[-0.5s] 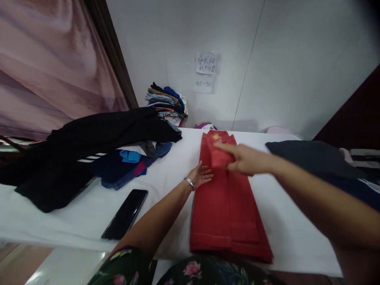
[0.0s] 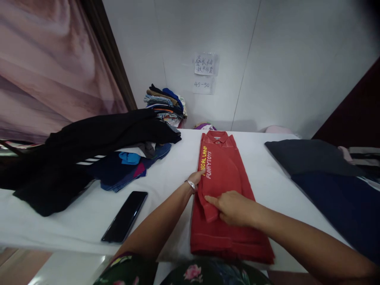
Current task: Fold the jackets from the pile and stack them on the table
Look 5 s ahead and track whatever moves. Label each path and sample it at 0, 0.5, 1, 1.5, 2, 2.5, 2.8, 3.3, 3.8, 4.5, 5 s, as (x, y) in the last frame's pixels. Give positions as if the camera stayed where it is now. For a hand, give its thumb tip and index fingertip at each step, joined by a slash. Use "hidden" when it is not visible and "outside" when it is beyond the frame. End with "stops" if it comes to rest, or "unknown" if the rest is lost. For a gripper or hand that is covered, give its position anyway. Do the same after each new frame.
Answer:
red collared jacket with yellow lettering: (226, 190) (226, 187) (225, 188) (224, 190) (203, 198) (199, 193) (196, 192) (215, 187) stops
left hand: (207, 169)/(211, 173) (209, 181)/(208, 180) (208, 195)/(203, 187) (211, 201)/(207, 193) (178, 203)/(183, 189) (167, 201)/(175, 190) unknown

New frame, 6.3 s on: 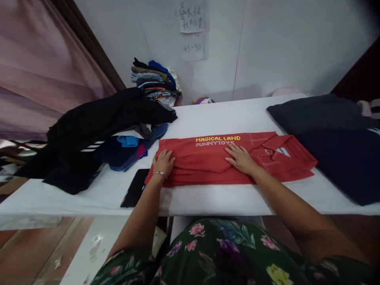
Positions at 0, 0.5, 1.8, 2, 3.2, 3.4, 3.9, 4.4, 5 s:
red collared jacket with yellow lettering: (221, 160) (213, 159) (212, 161) (212, 161) (220, 163) (220, 163) (223, 161) (216, 160) (215, 157)
left hand: (175, 158)/(173, 152) (177, 180)/(179, 169) (163, 163)/(169, 157) (172, 149)/(175, 146) (173, 139)/(171, 140) (173, 141)/(171, 141) (181, 151)/(176, 144) (179, 150)/(174, 144) (189, 163)/(189, 156)
right hand: (226, 159)/(224, 149) (276, 181)/(271, 171) (282, 151)/(273, 147) (272, 138)/(264, 134) (258, 137)/(257, 134) (259, 138)/(259, 138) (224, 153)/(222, 145) (231, 162)/(231, 151) (310, 181)/(305, 173)

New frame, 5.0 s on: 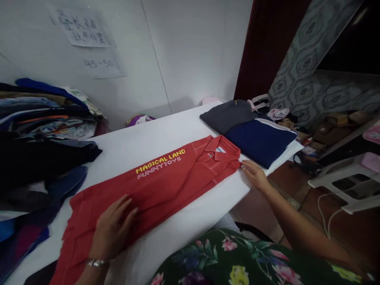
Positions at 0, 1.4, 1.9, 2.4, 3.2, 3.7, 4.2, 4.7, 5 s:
red collared jacket with yellow lettering: (165, 186) (164, 191) (164, 189) (169, 186) (176, 183) (178, 183) (179, 183) (183, 180) (177, 184)
left hand: (134, 211)/(133, 200) (146, 204)/(141, 192) (143, 207)/(137, 194) (126, 187)/(117, 180) (109, 187)/(99, 187) (95, 191)/(86, 195) (83, 203)/(86, 209) unknown
right hand: (243, 168)/(239, 163) (205, 179)/(203, 167) (173, 185)/(171, 169) unknown

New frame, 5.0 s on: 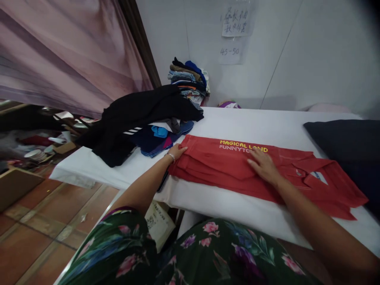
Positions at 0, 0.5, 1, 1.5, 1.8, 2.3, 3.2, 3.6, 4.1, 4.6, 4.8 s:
red collared jacket with yellow lettering: (245, 169) (246, 169) (238, 165) (235, 164) (235, 163) (235, 163) (236, 165) (235, 164) (238, 164) stops
left hand: (188, 148)/(183, 147) (183, 159)/(175, 150) (180, 157)/(178, 156) (203, 168)/(205, 157) (201, 168)/(204, 159) (216, 170)/(220, 162) (220, 163)/(221, 155) (218, 161)/(218, 152) (217, 164)/(217, 154) (211, 178)/(213, 174) (211, 172)/(212, 172)
right hand: (250, 161)/(249, 151) (240, 173)/(238, 163) (242, 178)/(240, 166) (296, 205)/(296, 190) (335, 214)/(335, 202) (303, 169)/(300, 162) (300, 162)/(299, 158) (299, 164)/(296, 156) (280, 170)/(277, 162) (286, 201)/(279, 189) (281, 198)/(275, 186)

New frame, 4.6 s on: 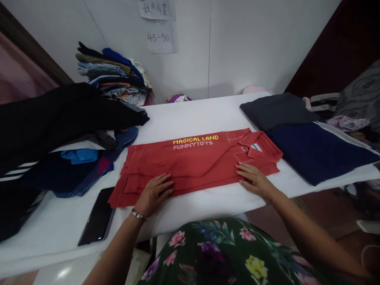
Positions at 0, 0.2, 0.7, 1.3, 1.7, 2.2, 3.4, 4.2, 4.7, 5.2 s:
left hand: (172, 190)/(174, 183) (169, 184)/(172, 182) (164, 189)/(168, 181) (141, 190)/(155, 176) (137, 189)/(151, 175) (145, 175)/(155, 163) (157, 145)/(153, 148) (157, 143)/(152, 149) unknown
right hand: (240, 181)/(234, 173) (237, 180)/(230, 171) (245, 170)/(238, 164) (267, 164)/(259, 158) (265, 162)/(259, 160) (254, 163)/(244, 154) (229, 134)/(229, 132) (230, 132)/(232, 132) (234, 134)/(234, 132) (213, 140)/(212, 134)

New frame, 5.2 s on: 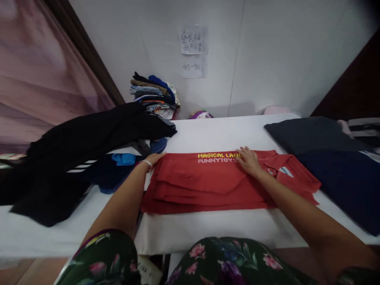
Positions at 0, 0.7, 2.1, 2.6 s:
left hand: (167, 154)/(164, 156) (158, 166)/(156, 164) (153, 187)/(156, 184) (166, 172)/(157, 172)
right hand: (237, 157)/(236, 151) (216, 180)/(212, 172) (216, 212)/(209, 201) (212, 202)/(209, 188)

